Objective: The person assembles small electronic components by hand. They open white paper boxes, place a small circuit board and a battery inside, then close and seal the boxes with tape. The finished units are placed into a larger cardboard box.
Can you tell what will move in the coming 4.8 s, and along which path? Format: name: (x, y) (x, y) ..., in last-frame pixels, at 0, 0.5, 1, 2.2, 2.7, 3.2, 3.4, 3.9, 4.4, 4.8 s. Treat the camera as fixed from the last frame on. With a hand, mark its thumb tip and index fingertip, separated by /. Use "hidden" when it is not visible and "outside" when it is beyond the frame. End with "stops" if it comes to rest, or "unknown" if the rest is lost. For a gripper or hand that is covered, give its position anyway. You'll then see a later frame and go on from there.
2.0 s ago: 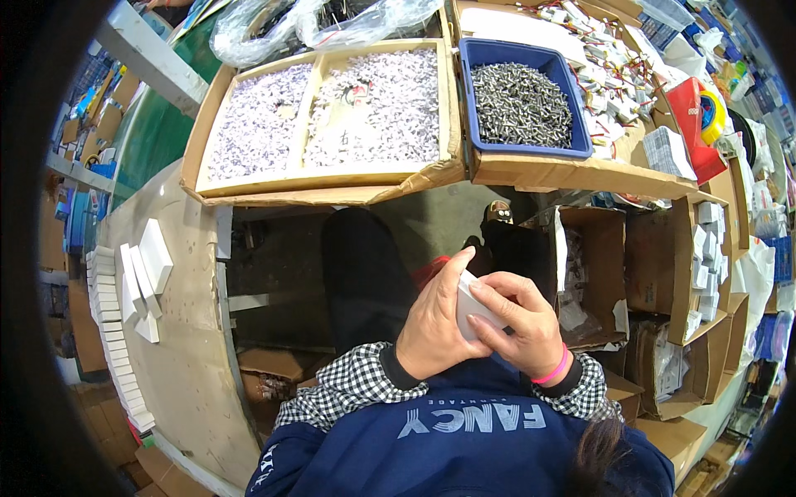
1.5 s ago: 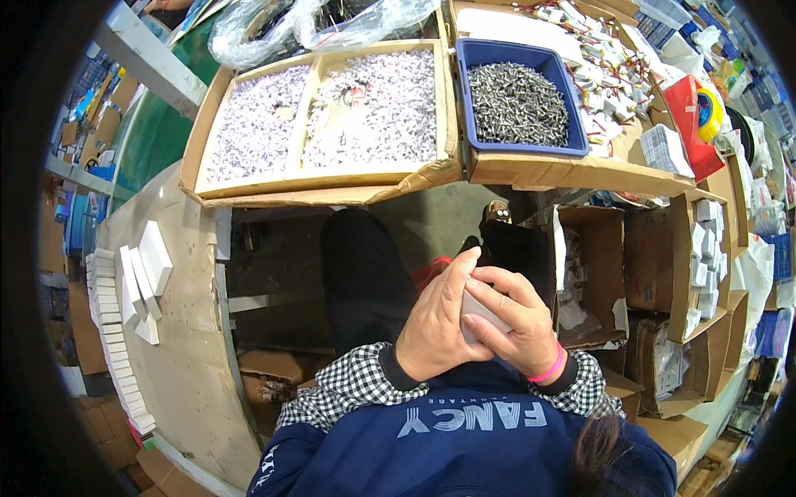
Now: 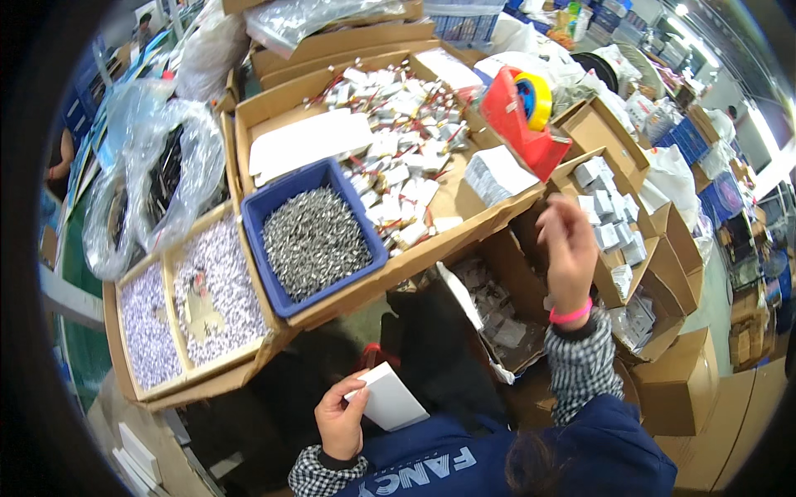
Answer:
small white paper box: (391, 399) (386, 396) (382, 397) (377, 394) (356, 399) (356, 397) (356, 394) (354, 394) (359, 398) (365, 410)
strip of clear tape: hidden hidden (559, 132) hidden (365, 393) (366, 390) (364, 390) hidden hidden hidden
left hand: (366, 393)/(363, 382) (361, 394)/(355, 380) (353, 396)/(345, 383) (364, 395)/(356, 378) (359, 408)/(335, 385) (361, 406)/(335, 385) (363, 406)/(334, 386) (359, 408)/(334, 391) (360, 412)/(335, 392) (356, 419)/(325, 391)
right hand: (548, 218)/(550, 201) (556, 127)/(547, 133) (573, 127)/(565, 139) (410, 365)/(400, 305) (366, 399)/(358, 353) (370, 390)/(362, 349) (366, 391)/(358, 353) (361, 394)/(357, 354) (362, 399)/(360, 350) (370, 407)/(365, 342)

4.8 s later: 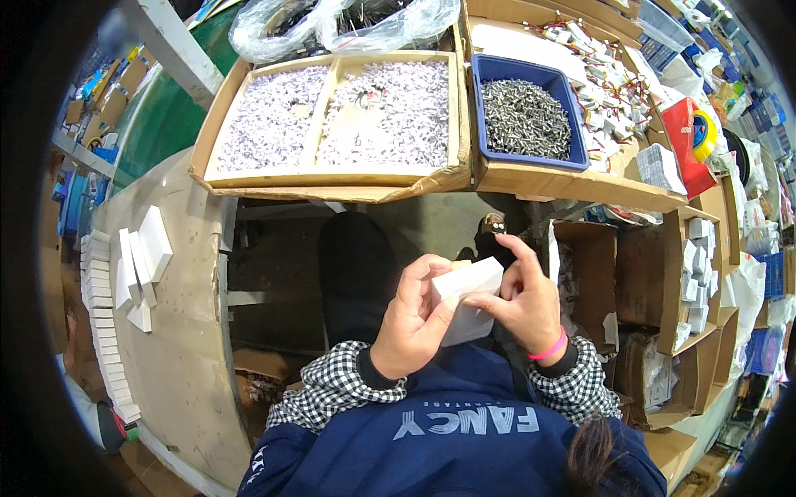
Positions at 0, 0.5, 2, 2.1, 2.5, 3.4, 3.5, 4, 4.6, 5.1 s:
small white paper box: (466, 298) (465, 320) (481, 286) (481, 286) (479, 287) (471, 283) (467, 280) (460, 274) stops
folded printed leaflet: hidden hidden (661, 171) (661, 170) (673, 166) (615, 83) (612, 82) (606, 82) (654, 103) (675, 114)
left hand: (456, 301)/(447, 257) (466, 316)/(453, 265) (491, 326)/(476, 251) (491, 326)/(475, 251) (490, 329)/(474, 251) (484, 321)/(460, 251) (481, 319)/(458, 248) (476, 312)/(448, 242) (475, 308)/(440, 241) (481, 306)/(451, 239)
right hand: (466, 300)/(502, 236) (476, 303)/(466, 279) (674, 195)/(676, 185) (675, 194)/(676, 185) (687, 186)/(684, 181) (623, 90)/(625, 81) (617, 88)/(622, 77) (609, 94)/(617, 86) (645, 105)/(646, 97) (661, 121)/(652, 107)

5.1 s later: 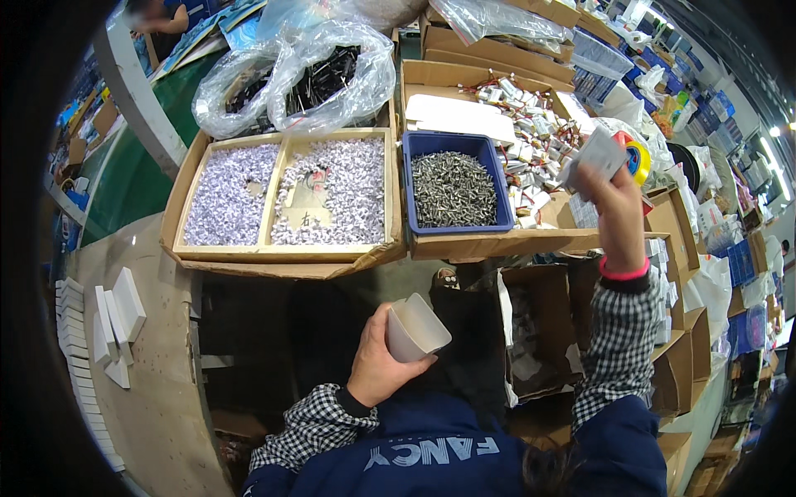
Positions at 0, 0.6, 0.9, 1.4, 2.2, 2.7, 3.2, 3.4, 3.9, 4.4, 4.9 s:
small white paper box: (414, 331) (404, 324) (395, 326) (388, 318) (374, 314) (367, 314) (356, 321) (350, 321) (359, 316) (385, 341) (389, 345)
folded printed leaflet: (598, 158) (425, 320) (419, 309) (390, 310) hidden hidden hidden hidden hidden hidden hidden
small black plastic parts: hidden hidden hidden hidden hidden hidden (270, 71) (267, 67) (257, 55) (382, 325) (383, 338)
left hand: (433, 359)/(397, 302) (408, 343)/(383, 297) (398, 342)/(377, 301) (405, 337)/(362, 294) (392, 333)/(359, 297) (383, 330)/(354, 301) (377, 328)/(347, 295) (373, 329)/(345, 293) (380, 338)/(349, 297) (409, 362)/(357, 313) (419, 363)/(368, 319)
right hand: (584, 168)/(577, 155) (420, 325)/(424, 311) (410, 325)/(414, 322) (410, 310)/(410, 296) (362, 223)/(350, 222) (354, 70)/(360, 52) (271, 72)/(280, 71) (279, 74)/(288, 75) (260, 63)/(262, 52) (379, 332)/(384, 316) (411, 345)/(394, 329)

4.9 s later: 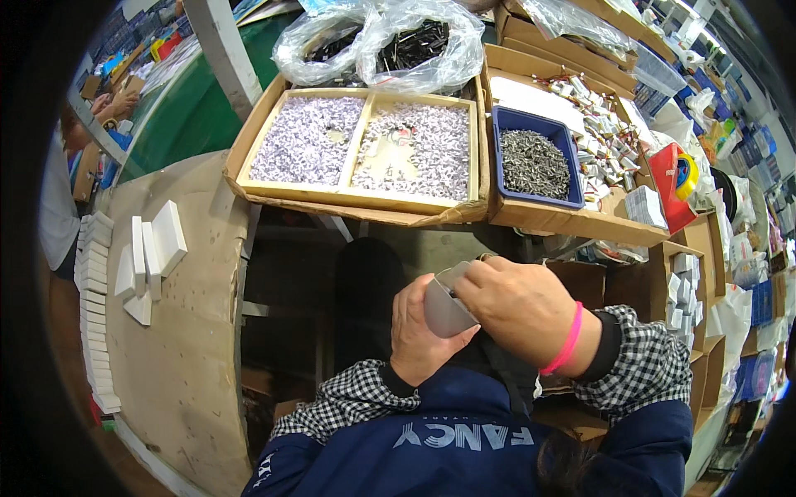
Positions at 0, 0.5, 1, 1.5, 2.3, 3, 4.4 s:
small white paper box: (448, 307) (451, 297) (441, 296) (432, 289) (424, 284) (414, 277) (455, 298)
left hand: (471, 330)/(435, 276) (472, 329)/(430, 271) (461, 325)/(418, 271) (453, 316)/(407, 264) (445, 313)/(395, 259) (439, 301)/(389, 253) (472, 329)/(432, 274)
right hand: (479, 304)/(466, 285) (488, 275)/(482, 260) (403, 134)/(405, 134) (403, 139)/(405, 135) (341, 127)/(347, 123) (417, 250)/(412, 245) (539, 168)/(542, 163)

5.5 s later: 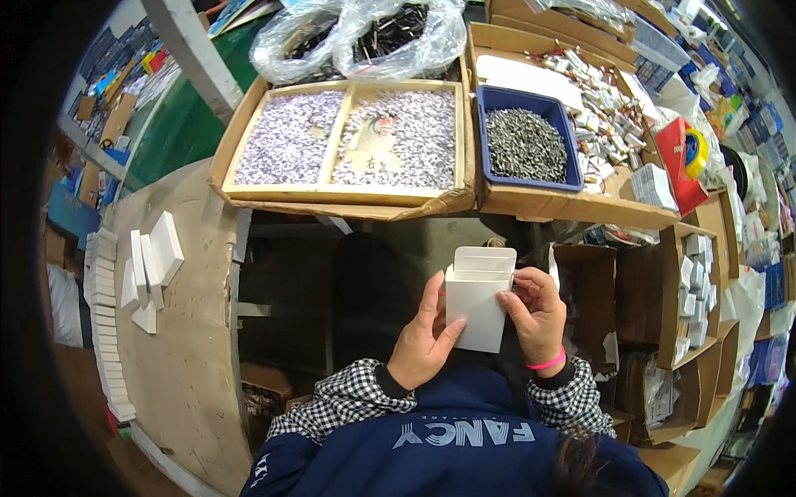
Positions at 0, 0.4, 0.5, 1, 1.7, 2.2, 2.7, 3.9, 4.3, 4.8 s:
small white paper box: (476, 306) (470, 337) (468, 340) (464, 345) (468, 345) (477, 348) (476, 350) (471, 351) (471, 350) (469, 345)
left hand: (465, 328)/(437, 272) (449, 353)/(447, 312) (448, 347)/(450, 317) (446, 329)/(445, 322) (461, 339)/(468, 318) (470, 345)/(469, 304) (482, 362)/(466, 301) (468, 346)/(473, 323) (463, 345)/(471, 328) (462, 337)/(464, 324)
right hand: (496, 300)/(513, 273) (490, 333)/(497, 312) (491, 333)/(494, 316) (488, 324)/(478, 310) (485, 339)/(480, 318) (491, 342)/(489, 329) (494, 344)/(491, 332) (488, 346)/(486, 324) (491, 345)/(489, 327) (489, 337)/(487, 318)

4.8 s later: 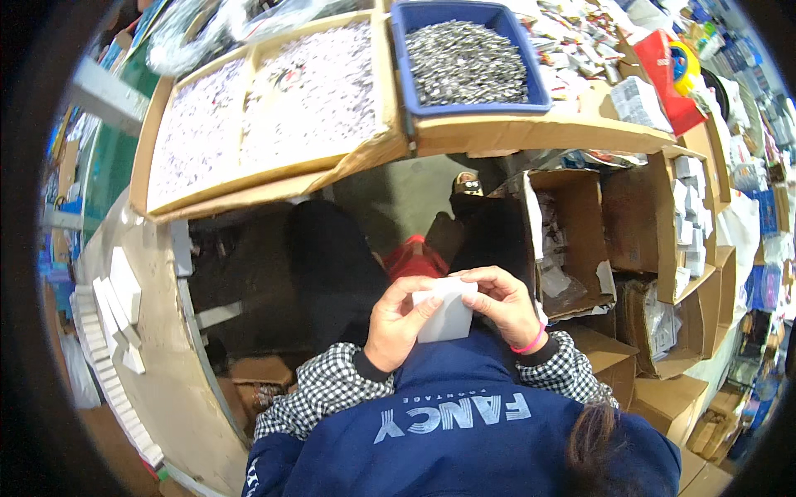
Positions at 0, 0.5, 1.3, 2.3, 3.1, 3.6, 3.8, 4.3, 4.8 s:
small white paper box: (444, 309) (440, 300) (440, 296) (444, 297) (439, 299) (446, 306) (437, 302) (410, 277) (156, 311)
strip of clear tape: hidden hidden (693, 105) (665, 154) (449, 292) (428, 279) (420, 274) (403, 263) (127, 300)
left hand: (435, 302)/(434, 286) (427, 285)/(421, 273) (427, 279)/(422, 267) (434, 293)/(428, 268) (438, 304)/(431, 277) (436, 296)/(442, 282) (437, 293)/(432, 284) (405, 329)/(382, 265) (388, 277)/(394, 259)
right hand: (465, 298)/(459, 275) (705, 157)/(708, 150) (705, 107)/(696, 111) (693, 150)/(686, 143) (457, 286)/(463, 264) (444, 298)/(450, 277) (431, 320)/(443, 298) (428, 302)/(417, 272) (155, 315)/(160, 282)

